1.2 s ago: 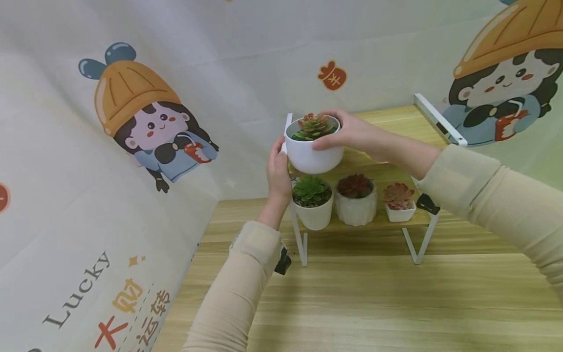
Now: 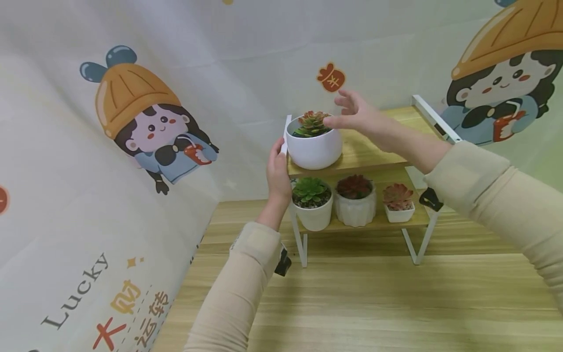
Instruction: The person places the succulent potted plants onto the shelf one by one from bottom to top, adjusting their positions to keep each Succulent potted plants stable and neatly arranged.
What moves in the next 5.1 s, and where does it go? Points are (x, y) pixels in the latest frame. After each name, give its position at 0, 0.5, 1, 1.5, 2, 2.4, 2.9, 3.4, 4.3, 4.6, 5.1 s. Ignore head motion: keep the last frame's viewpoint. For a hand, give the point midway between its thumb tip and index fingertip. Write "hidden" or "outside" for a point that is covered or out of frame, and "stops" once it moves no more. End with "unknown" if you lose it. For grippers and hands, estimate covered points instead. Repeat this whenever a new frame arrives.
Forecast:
left hand: (276, 147) (277, 147) (276, 147) (276, 146) (275, 146) (263, 159) (257, 213) (263, 244) (267, 243) (266, 244) (272, 253)
right hand: (324, 108) (403, 86) (412, 111) stops

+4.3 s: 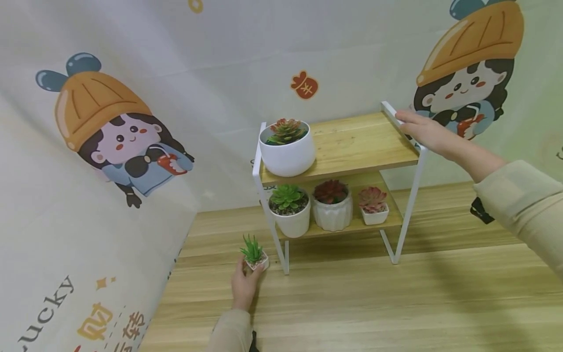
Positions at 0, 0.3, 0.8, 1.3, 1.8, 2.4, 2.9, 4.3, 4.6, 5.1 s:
square white pot with spiky green succulent: (255, 256) (254, 257) (261, 267) (274, 274) (278, 273) (301, 247) (335, 201) (365, 136) stops
left hand: (249, 253) (248, 254) (254, 263) (264, 270) (267, 268) (289, 245) (318, 204) (346, 142) stops

